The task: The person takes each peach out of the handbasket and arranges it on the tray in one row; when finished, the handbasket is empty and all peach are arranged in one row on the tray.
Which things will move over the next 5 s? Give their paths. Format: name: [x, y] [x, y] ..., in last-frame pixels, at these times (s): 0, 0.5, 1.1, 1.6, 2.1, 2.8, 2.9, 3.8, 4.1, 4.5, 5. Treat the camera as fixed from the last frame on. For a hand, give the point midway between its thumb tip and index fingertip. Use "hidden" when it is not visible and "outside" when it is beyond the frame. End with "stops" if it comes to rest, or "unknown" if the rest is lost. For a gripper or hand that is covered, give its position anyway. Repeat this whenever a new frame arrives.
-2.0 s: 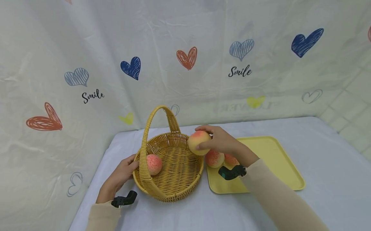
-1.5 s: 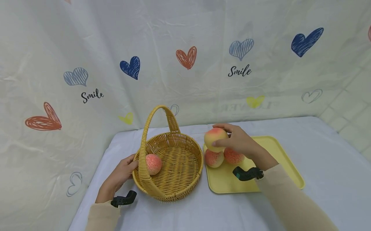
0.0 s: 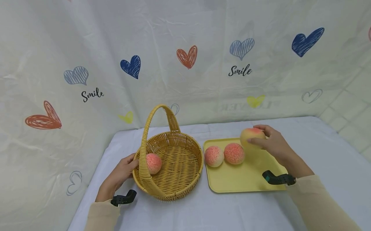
large yellow peach with red blush: [253, 139] [255, 144] [254, 148] [254, 150] stops
right hand: [256, 133] [258, 139] [257, 143] [258, 144] [257, 145] [257, 145] [257, 145] [256, 134] [234, 126] [196, 130] [169, 142]

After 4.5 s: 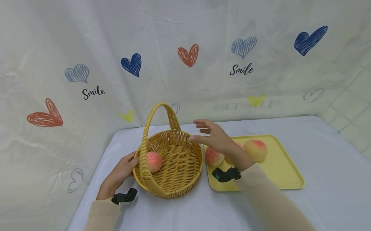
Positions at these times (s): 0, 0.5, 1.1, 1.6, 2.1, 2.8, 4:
speckled pink peach: [153, 162] [153, 162] [153, 162] [153, 162] [153, 163] [158, 152] [196, 144]
right hand: [197, 129] [169, 140] [157, 150] [152, 158] [152, 163] [158, 151] [197, 140]

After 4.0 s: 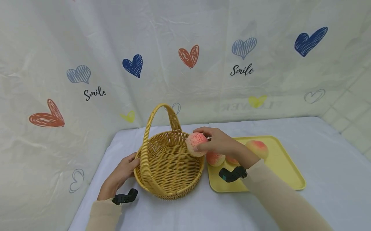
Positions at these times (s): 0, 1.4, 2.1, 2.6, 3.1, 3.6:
speckled pink peach: [197, 144] [270, 134] [278, 144] [277, 147] stops
right hand: [198, 140] [273, 129] [282, 139] [281, 142] stops

